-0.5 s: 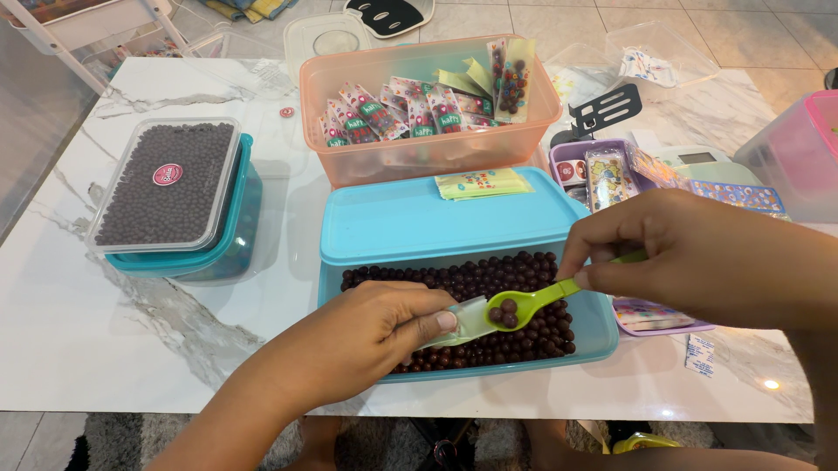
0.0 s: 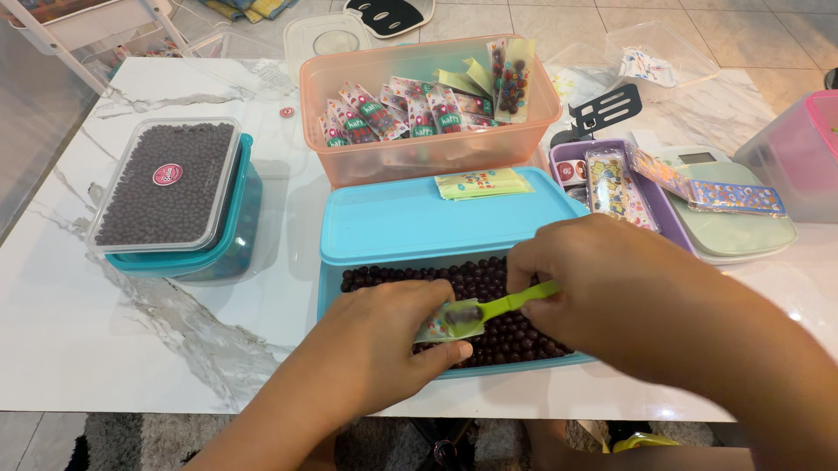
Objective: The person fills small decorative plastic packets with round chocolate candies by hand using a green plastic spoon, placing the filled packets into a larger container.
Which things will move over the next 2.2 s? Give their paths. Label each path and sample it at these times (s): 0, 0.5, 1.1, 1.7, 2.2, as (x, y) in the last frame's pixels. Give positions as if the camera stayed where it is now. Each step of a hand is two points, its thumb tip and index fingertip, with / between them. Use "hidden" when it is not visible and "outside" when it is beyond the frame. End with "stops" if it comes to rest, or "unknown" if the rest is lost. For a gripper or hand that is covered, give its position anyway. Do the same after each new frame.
green plastic spoon: (498, 306) (550, 274) (443, 329) (539, 287) (514, 292)
small decorative plastic packet: (445, 323) (444, 293) (433, 277) (445, 305) (453, 312)
left hand: (468, 354)/(441, 315) (471, 321)/(431, 307) (435, 290)/(406, 315) (471, 330)/(427, 305) (481, 353)/(436, 300)
right hand: (526, 305)/(530, 301) (607, 270)/(601, 259) (470, 324)/(457, 321) (575, 273)/(577, 279) (559, 288)/(550, 289)

